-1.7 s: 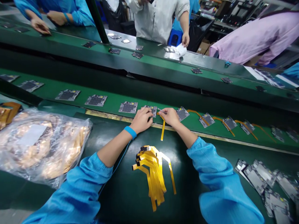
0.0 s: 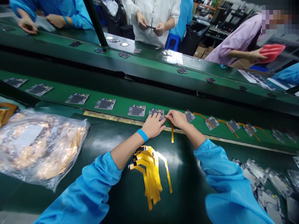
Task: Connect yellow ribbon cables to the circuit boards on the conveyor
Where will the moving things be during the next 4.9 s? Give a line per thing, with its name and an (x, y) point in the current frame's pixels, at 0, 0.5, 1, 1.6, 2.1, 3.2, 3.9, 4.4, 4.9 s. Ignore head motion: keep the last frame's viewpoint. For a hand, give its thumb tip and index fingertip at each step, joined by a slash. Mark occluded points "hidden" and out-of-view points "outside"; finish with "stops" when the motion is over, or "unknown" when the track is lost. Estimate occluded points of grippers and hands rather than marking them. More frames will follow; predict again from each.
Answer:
grey circuit board: (157, 114) (163, 114) stops
grey circuit board: (137, 111) (137, 111) (137, 111) (150, 114) (155, 112) (162, 115) (167, 116) (172, 117) (172, 116)
yellow ribbon cable: (172, 129) (217, 119) stops
yellow ribbon cable: (167, 169) (167, 169) (167, 169) (162, 162) (172, 131) (174, 128) (179, 129) (184, 129) (189, 131)
small black pointed tool: (170, 114) (175, 115) (161, 148) (166, 142) (171, 118) (169, 114) (173, 115) hidden hidden
left hand: (165, 126)/(165, 120) (160, 121)/(159, 124) (158, 120)/(158, 124) (151, 113)/(150, 116) (157, 115)/(156, 116) (159, 120)/(160, 120) (162, 121)/(164, 122) (166, 124)/(169, 123) (179, 129)/(178, 121)
right hand: (166, 116)/(168, 117) (176, 113)/(177, 115) (158, 156)/(157, 150) (160, 146)/(162, 147) (166, 118)/(165, 120) (169, 115)/(168, 117) (173, 116)/(172, 118) (175, 117)/(174, 119) (177, 117)/(177, 118)

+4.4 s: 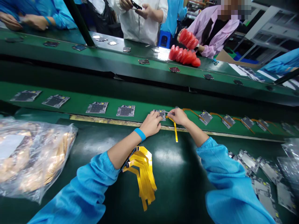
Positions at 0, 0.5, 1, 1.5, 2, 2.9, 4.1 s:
grey circuit board: (160, 115) (162, 115) (166, 116) (188, 117) stops
grey circuit board: (126, 111) (126, 111) (126, 111) (126, 111) (135, 112) hidden (156, 115)
yellow ribbon cable: (175, 127) (179, 128) (185, 131) (199, 111) stops
yellow ribbon cable: hidden hidden hidden hidden (148, 163) (159, 144) (169, 128)
small black pointed tool: hidden hidden hidden (180, 114) (153, 146) (166, 127) (166, 114)
left hand: (159, 123)/(162, 121) (172, 127)/(171, 119) (175, 128)/(173, 121) (164, 121)/(164, 118) (149, 115)/(149, 115) (154, 115)/(153, 115) (155, 121)/(158, 121)
right hand: (168, 115)/(168, 117) (170, 115)/(170, 116) (173, 117)/(174, 118) (180, 113)/(182, 115) (149, 149)/(149, 147) (158, 129)/(158, 130) (165, 115)/(165, 117)

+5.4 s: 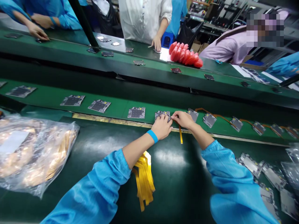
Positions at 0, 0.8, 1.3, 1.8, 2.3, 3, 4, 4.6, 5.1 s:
grey circuit board: (163, 116) (188, 118) stops
grey circuit board: (137, 113) (139, 114) (147, 114) (151, 114) (156, 114) (158, 115) (164, 116) (166, 113) (166, 113)
yellow ribbon cable: (180, 131) (199, 112) stops
yellow ribbon cable: hidden hidden (149, 163) (151, 159) (171, 133) (172, 129) (182, 133) (174, 103) (174, 103)
small black pointed tool: hidden (170, 125) (147, 146) (155, 144) (172, 119) (168, 115) hidden (180, 116) (150, 144)
left hand: (173, 127)/(171, 119) (154, 117)/(154, 117) (147, 114)/(147, 115) (156, 116)/(155, 115) (157, 116)/(157, 117) (160, 124)/(162, 121) (172, 128)/(171, 121) (154, 117)/(154, 119) (148, 116)/(149, 121)
right hand: (172, 117)/(172, 118) (166, 128)/(168, 127) (142, 151)/(143, 150) (147, 147)/(147, 147) (166, 120)/(165, 120) (167, 116)/(166, 117) (171, 117)/(172, 119) (180, 114)/(183, 117) (145, 152)/(147, 146)

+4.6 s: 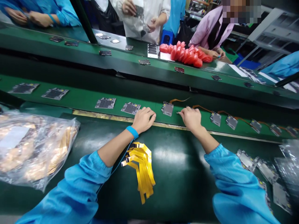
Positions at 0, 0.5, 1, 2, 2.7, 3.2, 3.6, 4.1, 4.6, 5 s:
grey circuit board: (131, 108) (131, 108) (137, 110) (146, 111) (150, 112) (153, 112) (156, 113) (159, 113) (163, 113) (165, 114)
yellow ribbon cable: hidden (148, 161) (148, 158) (157, 127) hidden hidden (165, 128) (169, 129) (172, 129) (177, 130)
small black pointed tool: (179, 113) (150, 141) (150, 141) (159, 111) hidden hidden (166, 113) (169, 113) hidden hidden
left hand: (154, 114)/(154, 117) (148, 113)/(149, 118) (141, 108)/(143, 109) (146, 115)/(148, 115) (150, 117)/(153, 117) (152, 118)/(156, 117) (154, 120)/(158, 118) (156, 121)/(161, 119) (166, 124)/(168, 118) (171, 125)/(171, 119)
right hand: (179, 112)/(181, 115) (144, 148)/(146, 142) (143, 145)/(143, 146) (155, 114)/(156, 115) unknown

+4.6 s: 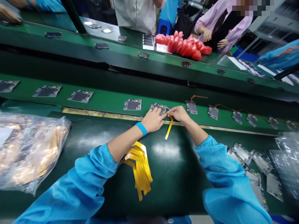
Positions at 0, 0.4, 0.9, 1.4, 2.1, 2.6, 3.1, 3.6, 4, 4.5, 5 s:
grey circuit board: (159, 110) (162, 110) (164, 111) (199, 106) stops
grey circuit board: (133, 105) (133, 105) (133, 105) (133, 105) (133, 105) (152, 107) (149, 106) (153, 107) (158, 106) (162, 107) (165, 108)
yellow ribbon cable: (170, 126) (175, 126) (179, 127) (210, 98) stops
yellow ribbon cable: hidden hidden hidden hidden (144, 157) (146, 154) (161, 131) (160, 141) (169, 125) (171, 122) (173, 124)
yellow ribbon cable: hidden hidden hidden hidden hidden (145, 154) (159, 135) (150, 141) stops
small black pointed tool: hidden hidden hidden (170, 113) (140, 140) (146, 137) (164, 115) (161, 124) (172, 111) (168, 108) (169, 109)
left hand: (164, 120)/(166, 115) (169, 122)/(168, 115) (170, 124)/(170, 119) (162, 121)/(158, 123) (147, 109)/(147, 114) (152, 113)/(155, 108) (146, 110)/(149, 108) (153, 110)/(154, 111) (159, 109)/(157, 110) (158, 110)/(157, 111) (159, 112)/(161, 112)
right hand: (167, 113)/(168, 115) (171, 108)/(171, 113) (172, 114)/(175, 115) (171, 112)/(174, 114) (136, 145)/(137, 140) (139, 139)/(140, 140) (158, 117)/(159, 119) (154, 126)/(155, 128) (165, 112)/(166, 113) (165, 109)/(165, 111) (167, 110)/(166, 112)

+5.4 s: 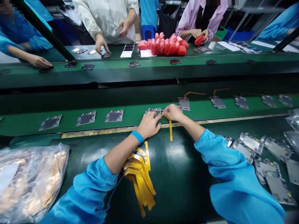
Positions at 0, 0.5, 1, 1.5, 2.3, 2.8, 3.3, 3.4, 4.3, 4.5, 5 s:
grey circuit board: (114, 116) (114, 116) (114, 116) (114, 116) (136, 114) (141, 111) (142, 114) (143, 114) (146, 113) (147, 113) (150, 113)
yellow ribbon cable: (171, 126) (175, 129) (178, 130) (176, 106) stops
yellow ribbon cable: (148, 151) (148, 151) (148, 151) (148, 151) (148, 137) (155, 129) (153, 126) (154, 126) (162, 126) (162, 126) (167, 127)
small black pointed tool: hidden hidden hidden (163, 120) (150, 119) (153, 114) (150, 111) (151, 111) hidden hidden hidden
left hand: (160, 123)/(161, 117) (168, 124)/(165, 116) (164, 124)/(165, 119) (142, 117)/(144, 120) (134, 114)/(136, 116) (143, 115)/(142, 116) (140, 118)/(142, 119) (141, 118)/(143, 119) (153, 123)/(155, 116) (156, 123)/(156, 116) (157, 124)/(158, 118)
right hand: (163, 113)/(163, 114) (165, 111)/(165, 113) (169, 115)/(170, 116) (160, 123)/(162, 122) (145, 122)/(149, 122) (148, 117)/(150, 116) (148, 113)/(150, 114) (149, 113)/(150, 114) (155, 113)/(155, 114) (154, 110)/(157, 114) (159, 113)/(161, 114)

